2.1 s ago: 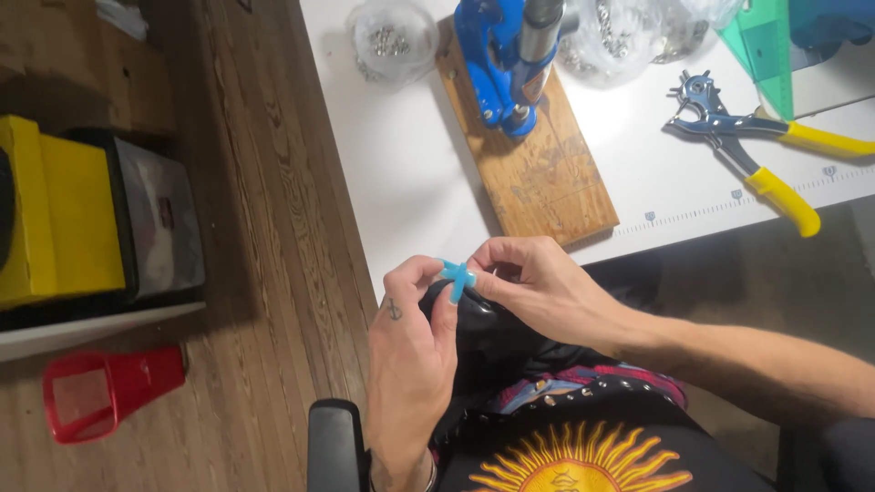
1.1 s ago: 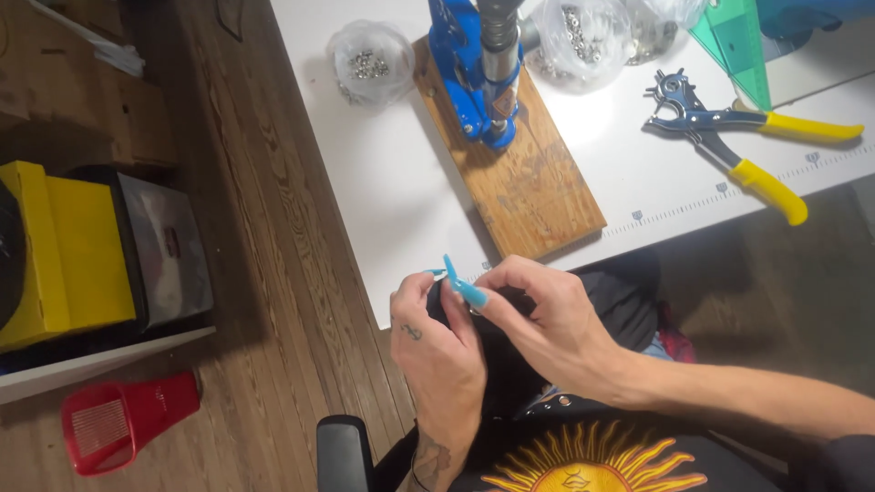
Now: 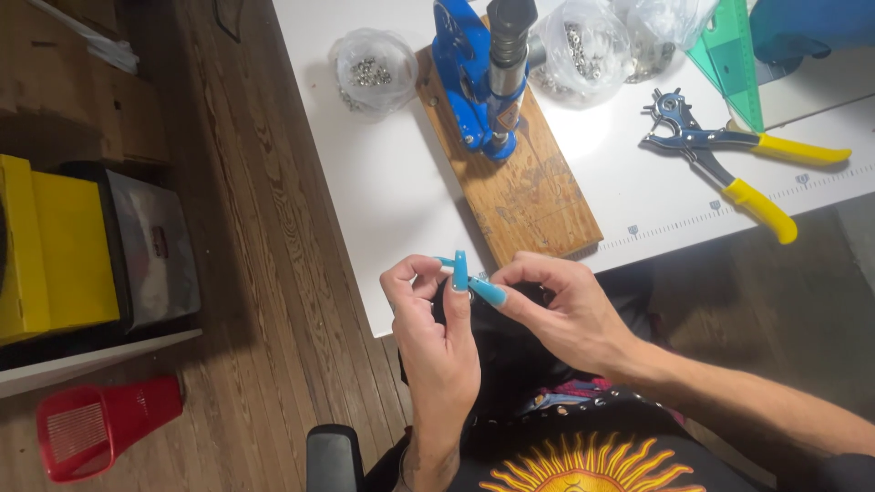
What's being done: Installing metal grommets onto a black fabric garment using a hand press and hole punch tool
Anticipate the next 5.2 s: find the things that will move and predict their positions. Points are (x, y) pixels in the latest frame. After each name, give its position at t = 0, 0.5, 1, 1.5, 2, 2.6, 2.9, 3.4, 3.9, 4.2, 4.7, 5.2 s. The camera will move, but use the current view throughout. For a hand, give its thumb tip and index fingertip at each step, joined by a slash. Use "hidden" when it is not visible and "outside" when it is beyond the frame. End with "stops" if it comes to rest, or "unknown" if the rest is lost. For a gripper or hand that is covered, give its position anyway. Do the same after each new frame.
black garment with metal grommets: (506, 348) (518, 350) (523, 348) (510, 354) (527, 363) (510, 356) (496, 355) (504, 353) (483, 356) (481, 356) (488, 350) (499, 338)
left hand: (451, 281)/(437, 268) (459, 281)/(446, 273) (468, 275)/(452, 264) (493, 294)/(495, 319) (488, 293)/(503, 316) (463, 304)/(481, 273) (447, 311)/(478, 286) (418, 334)/(421, 309) (397, 347)/(401, 323) (398, 345)/(401, 322) (401, 338)/(402, 314) (407, 320)/(408, 301)
right hand: (488, 290)/(488, 298) (497, 287)/(495, 292) (505, 280)/(510, 304) (503, 283)/(517, 298) (495, 286)/(518, 299) (470, 296)/(493, 301) (454, 297)/(473, 303) (392, 98)/(369, 98) (384, 76)/(372, 55) (377, 61)/(359, 61) (385, 156)/(384, 166) (568, 182)/(559, 174)

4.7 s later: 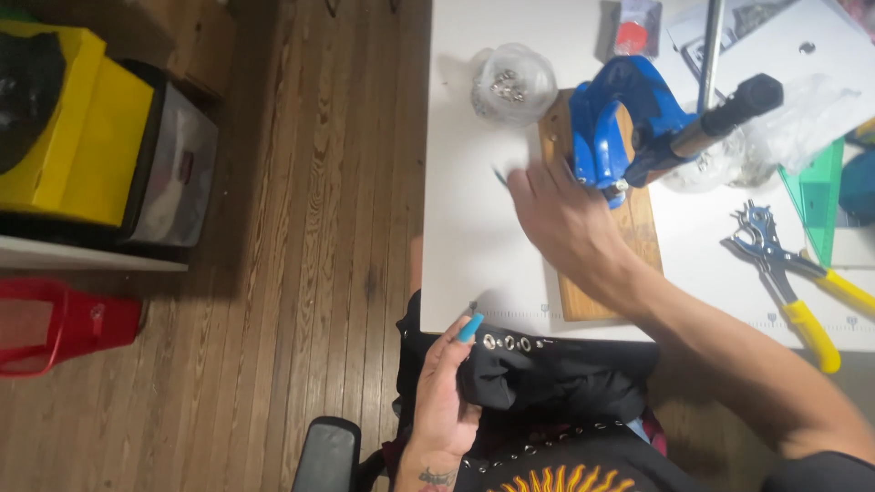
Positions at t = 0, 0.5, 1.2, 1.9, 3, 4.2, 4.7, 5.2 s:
black garment with metal grommets: (547, 377) (556, 370) (571, 375) (597, 372) (600, 383) (606, 387) (606, 388) (609, 394)
left hand: (466, 338)/(466, 317) (474, 324)/(474, 306) (503, 331)/(507, 311) (565, 307)/(557, 334) (580, 308)/(573, 329) (580, 304)/(573, 328) (581, 308)/(573, 331) (581, 312)/(575, 334)
right hand: (533, 168)/(528, 176) (668, 250)/(664, 240) (623, 256)/(635, 245) (626, 300)/(620, 323) (595, 307)/(590, 332) (602, 302)/(602, 330) (595, 308)/(595, 332) (595, 308)/(588, 335)

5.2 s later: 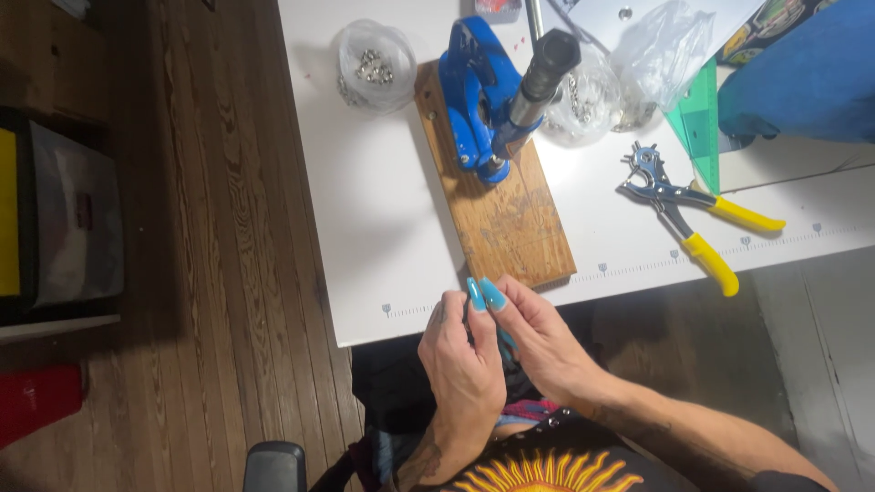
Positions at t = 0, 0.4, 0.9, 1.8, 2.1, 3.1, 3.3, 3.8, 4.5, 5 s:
black garment with metal grommets: (514, 377) (512, 387) (507, 365) (512, 288) (510, 279) (506, 283) (506, 278) (504, 277) (505, 291) (502, 282)
metal lever handle of blue hand press: (535, 16) (535, 16) (535, 16) (535, 16) (535, 16) (535, 16) (542, 21) (571, 40) (645, 87) (627, 108)
left hand: (473, 301)/(475, 323) (477, 311)/(477, 325) (496, 277)/(489, 306) (472, 147)/(474, 182) (459, 146)/(465, 174) (460, 148)/(439, 168) (460, 147)/(459, 173) (463, 148)/(463, 172) (461, 157)/(440, 172) (460, 149)/(440, 164)
right hand: (489, 292)/(489, 319) (488, 301)/(490, 330) (522, 260)/(489, 248) (529, 114)/(526, 152) (523, 114)/(521, 144) unknown

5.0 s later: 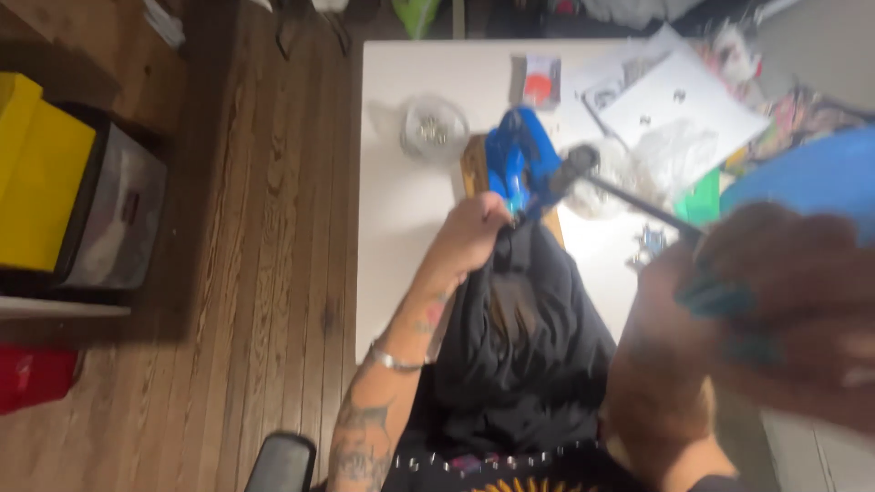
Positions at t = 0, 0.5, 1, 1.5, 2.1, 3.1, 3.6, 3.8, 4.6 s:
black garment with metal grommets: (522, 335) (523, 349) (532, 359) (535, 386) (551, 407) (516, 415) (511, 409) (514, 415) (524, 422)
metal lever handle of blue hand press: (643, 206) (575, 65) (566, 147) stops
left hand: (502, 219)/(484, 227) (498, 222)/(499, 235) (498, 213)/(501, 231) (518, 307)/(509, 307) (521, 373)/(521, 375) (503, 390)/(507, 406) (462, 374)/(465, 366) (458, 399)/(461, 399) (458, 440)/(449, 453)
right hand: (833, 373)/(747, 335) outside (556, 221)/(548, 232) (549, 284)/(548, 283) (561, 375)/(557, 363) (526, 393)/(513, 387) (634, 244)/(621, 239) (622, 232)/(615, 225) (521, 236)/(530, 234)

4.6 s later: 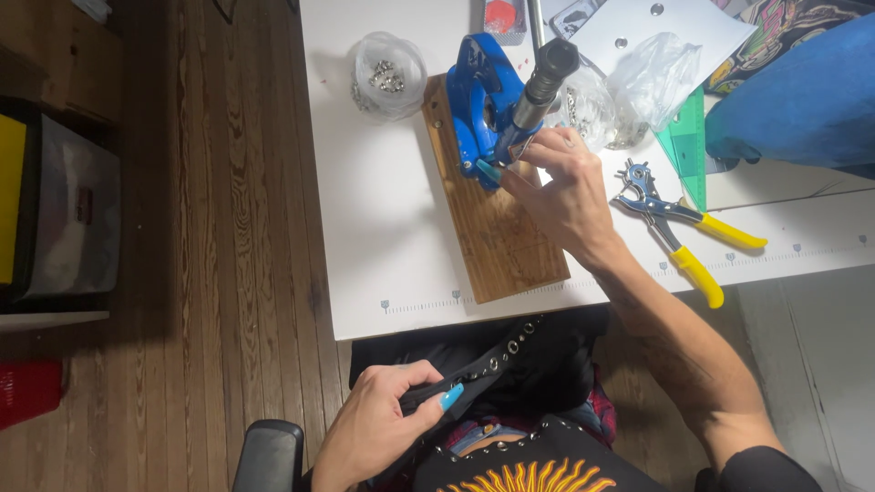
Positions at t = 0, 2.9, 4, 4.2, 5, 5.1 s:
black garment with metal grommets: (513, 369) (613, 432) outside outside (460, 366) (464, 351)
left hand: (445, 395)/(438, 409) (398, 128)/(354, 135) (109, 278)/(103, 245) outside (273, 251)/(262, 258) (268, 231)/(265, 233)
right hand: (495, 171)/(505, 168) outside outside outside (632, 301)/(624, 300) (633, 287)/(628, 286)

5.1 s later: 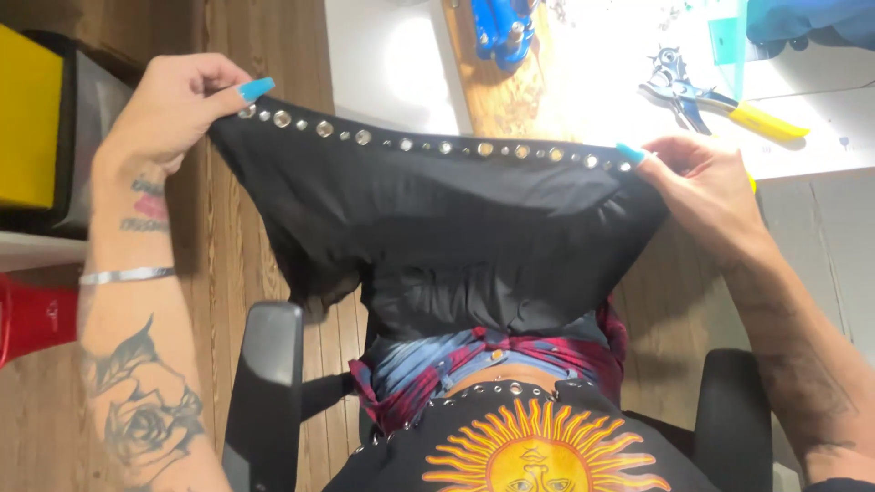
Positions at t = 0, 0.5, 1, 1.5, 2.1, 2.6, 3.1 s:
black garment with metal grommets: (458, 225) (463, 207) (463, 162) (464, 198) (487, 231) (402, 256) (393, 216)
left hand: (264, 93)/(261, 97) (316, 97)/(320, 109) (276, 46)/(287, 61) (293, 45)/(298, 53) (544, 199)/(549, 146) (174, 180)/(219, 164) outside
right hand: (636, 159)/(632, 162) (608, 156)/(617, 160) (624, 150)/(627, 159) (614, 155)/(617, 159) (563, 157)/(571, 149) (516, 265)/(512, 222) (651, 194)/(657, 203)

